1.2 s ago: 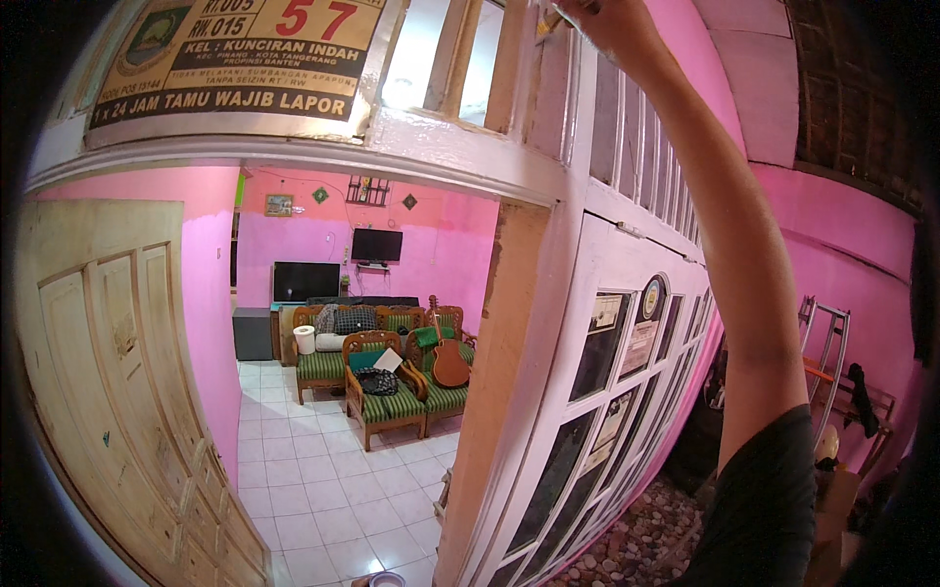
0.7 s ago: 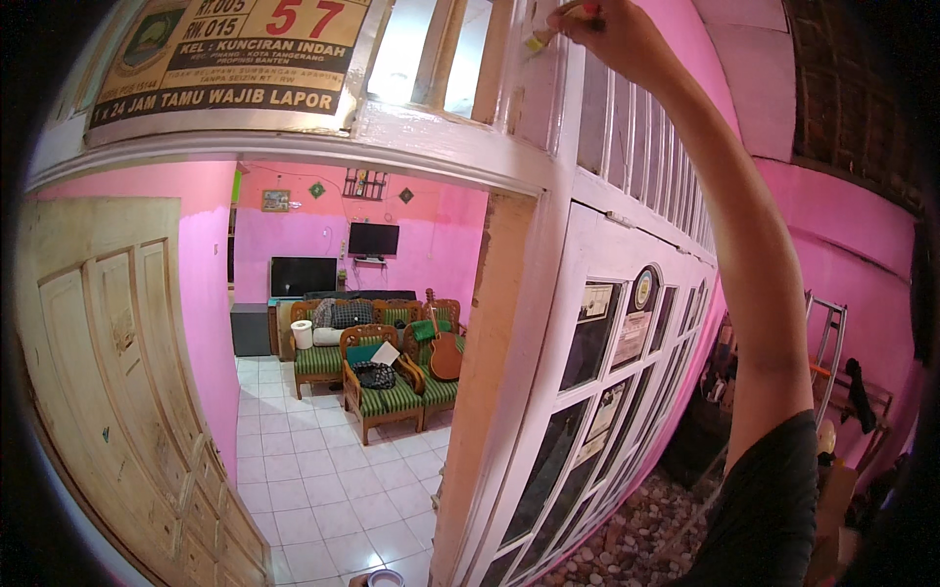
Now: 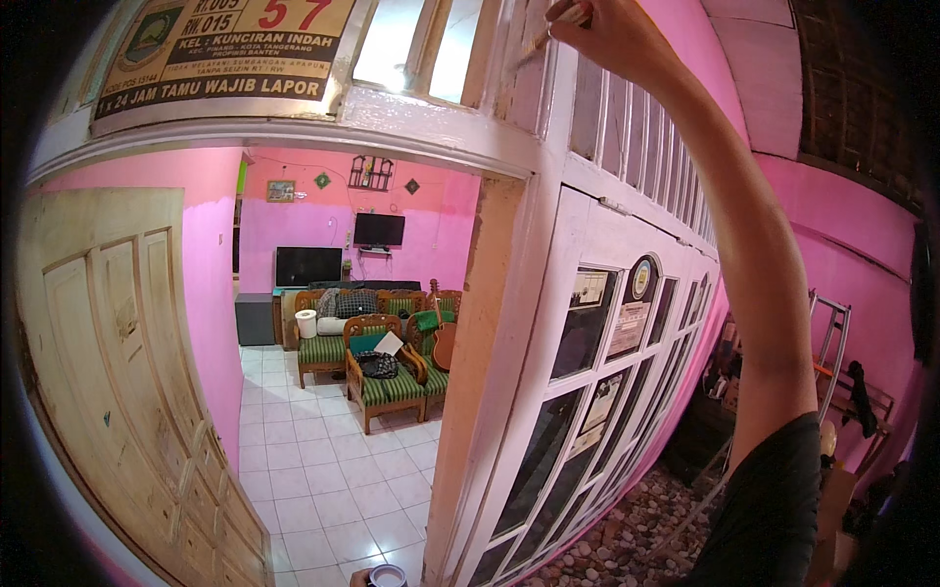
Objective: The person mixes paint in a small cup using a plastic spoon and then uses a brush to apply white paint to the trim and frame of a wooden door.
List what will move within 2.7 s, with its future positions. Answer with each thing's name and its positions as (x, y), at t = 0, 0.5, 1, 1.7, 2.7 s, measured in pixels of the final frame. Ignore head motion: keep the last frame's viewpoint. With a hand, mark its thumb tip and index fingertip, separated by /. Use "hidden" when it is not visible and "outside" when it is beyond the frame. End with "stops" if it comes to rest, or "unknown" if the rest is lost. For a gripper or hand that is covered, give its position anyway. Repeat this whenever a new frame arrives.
small paintbrush: (546, 35) (542, 25) (532, 69) outside outside
small paint cup: (386, 577) (387, 577) (385, 577) (383, 571) (357, 545)
left hand: outside/(382, 571) outside/(381, 571) outside/(382, 573) outside/(378, 570) (386, 567)/(354, 550)
right hand: (558, 26)/(557, 23) (539, 23)/(541, 23) (536, 50)/(540, 47) outside outside

